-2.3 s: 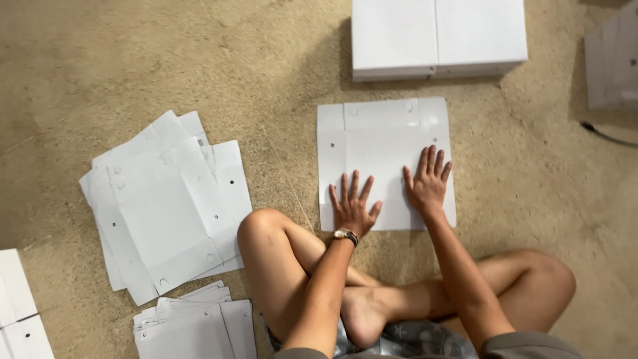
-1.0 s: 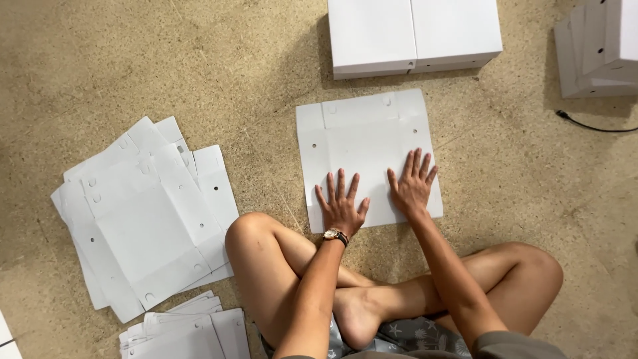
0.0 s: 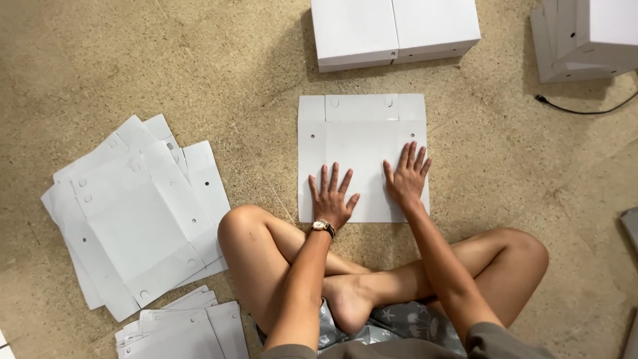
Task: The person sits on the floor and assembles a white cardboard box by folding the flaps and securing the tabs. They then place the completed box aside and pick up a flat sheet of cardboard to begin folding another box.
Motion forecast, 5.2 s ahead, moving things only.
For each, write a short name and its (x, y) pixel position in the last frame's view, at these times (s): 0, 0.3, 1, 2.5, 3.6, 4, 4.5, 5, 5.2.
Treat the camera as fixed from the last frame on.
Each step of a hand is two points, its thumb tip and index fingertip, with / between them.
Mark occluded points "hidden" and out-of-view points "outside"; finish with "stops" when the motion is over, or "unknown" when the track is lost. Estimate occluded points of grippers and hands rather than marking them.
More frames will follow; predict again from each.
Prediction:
left hand: (359, 194)/(352, 170) (361, 192)/(353, 168) (362, 192)/(354, 168) (362, 192)/(354, 168) (342, 156)/(322, 136) (347, 172)/(324, 154) (342, 154)/(319, 136) (346, 167)/(322, 150) (330, 132)/(309, 116)
right hand: (384, 161)/(407, 144) (383, 114)/(405, 96) (384, 146)/(406, 128) (383, 159)/(403, 138) (375, 181)/(395, 158) stops

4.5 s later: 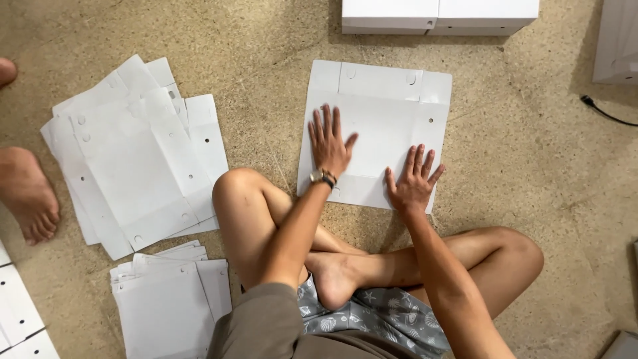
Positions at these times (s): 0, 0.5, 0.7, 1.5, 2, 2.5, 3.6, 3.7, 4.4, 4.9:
left hand: (358, 133)/(337, 109) (360, 148)/(337, 124) (349, 106)/(329, 84) (356, 136)/(331, 115) (358, 152)/(333, 129) (360, 144)/(334, 122) (351, 114)/(327, 93) (349, 103)/(326, 82) (355, 147)/(329, 123) (344, 153)/(317, 131)

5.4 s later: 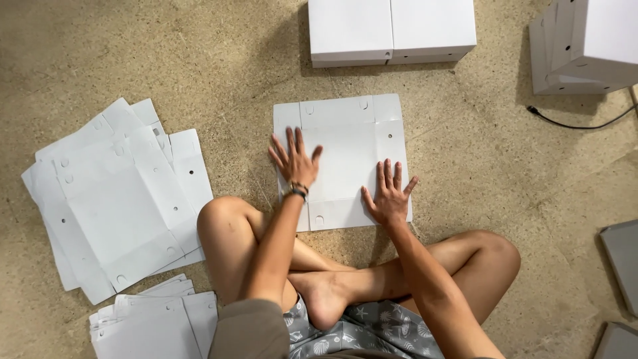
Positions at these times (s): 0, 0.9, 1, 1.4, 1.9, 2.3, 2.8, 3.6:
left hand: (323, 147)/(298, 130) (322, 146)/(302, 126) (321, 144)/(301, 124) (336, 211)/(307, 191) (317, 137)/(294, 119) (332, 201)/(304, 182) (314, 137)/(289, 120) (317, 138)/(293, 121)

